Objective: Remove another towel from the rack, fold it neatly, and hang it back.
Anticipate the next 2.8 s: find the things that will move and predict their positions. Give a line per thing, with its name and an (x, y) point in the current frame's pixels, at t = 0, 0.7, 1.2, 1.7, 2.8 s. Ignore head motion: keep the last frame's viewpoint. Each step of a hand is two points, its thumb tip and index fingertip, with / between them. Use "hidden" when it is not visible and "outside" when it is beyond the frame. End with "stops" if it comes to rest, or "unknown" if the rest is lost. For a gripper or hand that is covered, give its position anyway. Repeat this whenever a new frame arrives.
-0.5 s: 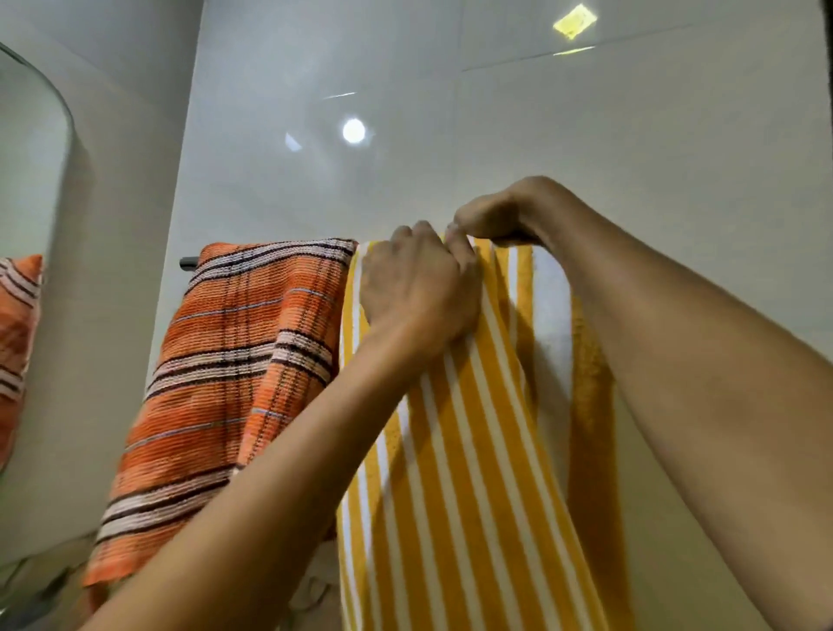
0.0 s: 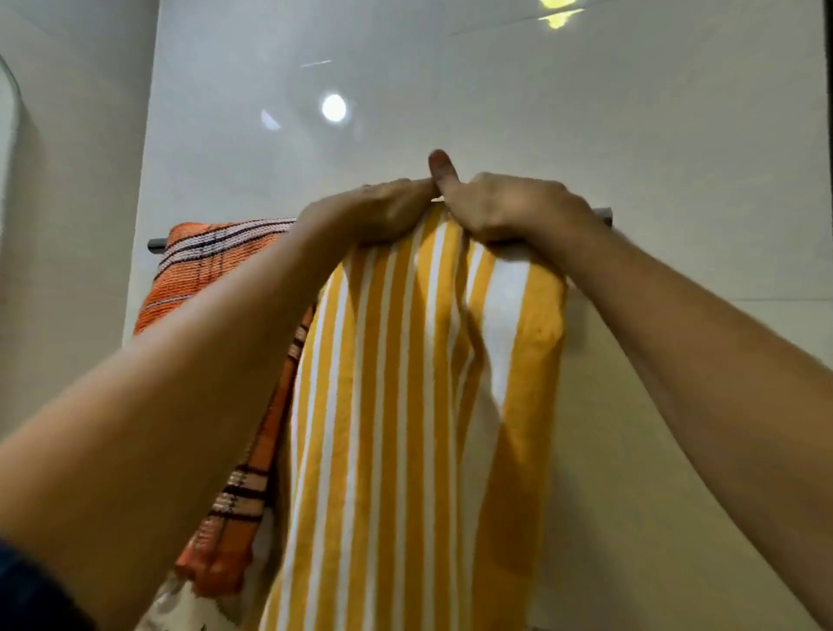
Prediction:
yellow and white striped towel: (416, 436) (416, 443) (417, 466) (433, 440) (431, 479)
left hand: (434, 174)/(440, 195) (417, 200)/(417, 208) (423, 180)/(415, 203) (417, 223)/(416, 194) (425, 258)/(408, 197)
right hand: (432, 153)/(464, 200) (408, 205)/(455, 206) (425, 167)/(450, 213) (420, 208)/(436, 187) (439, 219)/(445, 189)

